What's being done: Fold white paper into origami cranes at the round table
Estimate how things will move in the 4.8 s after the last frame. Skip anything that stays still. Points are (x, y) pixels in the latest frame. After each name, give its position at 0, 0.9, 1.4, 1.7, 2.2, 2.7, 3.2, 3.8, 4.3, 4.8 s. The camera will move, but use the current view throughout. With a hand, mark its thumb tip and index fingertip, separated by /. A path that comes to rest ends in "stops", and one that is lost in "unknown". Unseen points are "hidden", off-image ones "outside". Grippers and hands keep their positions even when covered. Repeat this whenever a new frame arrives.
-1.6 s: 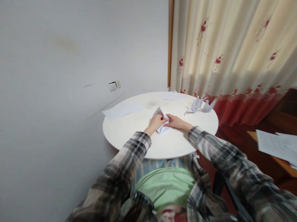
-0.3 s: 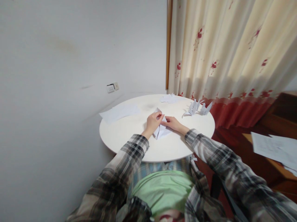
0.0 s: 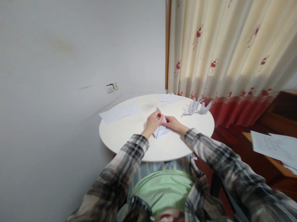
partly folded white origami paper: (161, 126) (161, 127) (161, 127) (161, 127) (161, 127) (160, 126) (160, 127) (161, 125) (163, 125) (162, 120)
left hand: (162, 115)/(162, 115) (163, 114)/(162, 115) (161, 113)/(159, 112) (160, 112)/(158, 110) (160, 112)/(158, 108) (161, 113)/(159, 108) (163, 119)/(163, 114) (162, 116)/(161, 111) (160, 123)/(161, 121) (158, 115)/(157, 113)
right hand: (160, 124)/(163, 124) (162, 126)/(163, 124) (162, 127)/(162, 124) (162, 127)/(162, 124) (161, 125)/(162, 124) (161, 123)/(163, 124) (162, 125)/(163, 124) (164, 124)/(167, 124) (167, 122)/(167, 121) (168, 121)/(168, 121)

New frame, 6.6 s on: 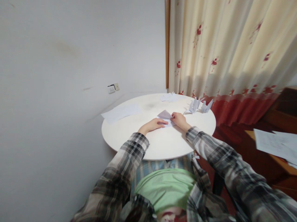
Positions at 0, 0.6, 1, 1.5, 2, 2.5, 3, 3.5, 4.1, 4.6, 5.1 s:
partly folded white origami paper: (166, 118) (166, 119) (166, 118) (164, 120) (165, 117) (164, 118) (162, 124) (162, 126) (163, 126) (162, 123) (163, 122)
left hand: (165, 127)/(168, 124) (164, 128)/(167, 123) (165, 125)/(168, 123) (165, 123)/(168, 124) (165, 124)/(167, 124) (161, 122)/(156, 112) (161, 122)/(160, 120) (161, 121)/(160, 122) (161, 121)/(161, 121) (161, 120)/(160, 117) (161, 122)/(159, 120)
right hand: (172, 119)/(171, 117) (172, 119)/(172, 117) (172, 119)/(171, 117) (167, 120)/(168, 119) (168, 115)/(170, 120) (169, 120)/(168, 119) (167, 123)/(166, 122) (167, 123)/(166, 122) (166, 123)/(167, 123) (166, 122)/(167, 121) (166, 121)/(168, 121)

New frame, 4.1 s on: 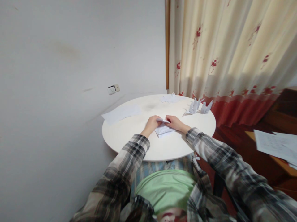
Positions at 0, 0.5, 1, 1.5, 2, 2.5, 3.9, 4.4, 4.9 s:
partly folded white origami paper: (163, 127) (163, 124) (163, 123) (165, 122) (165, 120) (165, 120) (165, 118) stops

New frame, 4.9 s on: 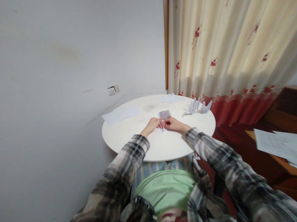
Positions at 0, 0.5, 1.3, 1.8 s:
left hand: (164, 117)/(163, 126) (165, 125)/(163, 127) (165, 130)/(162, 126) (165, 130)/(162, 126)

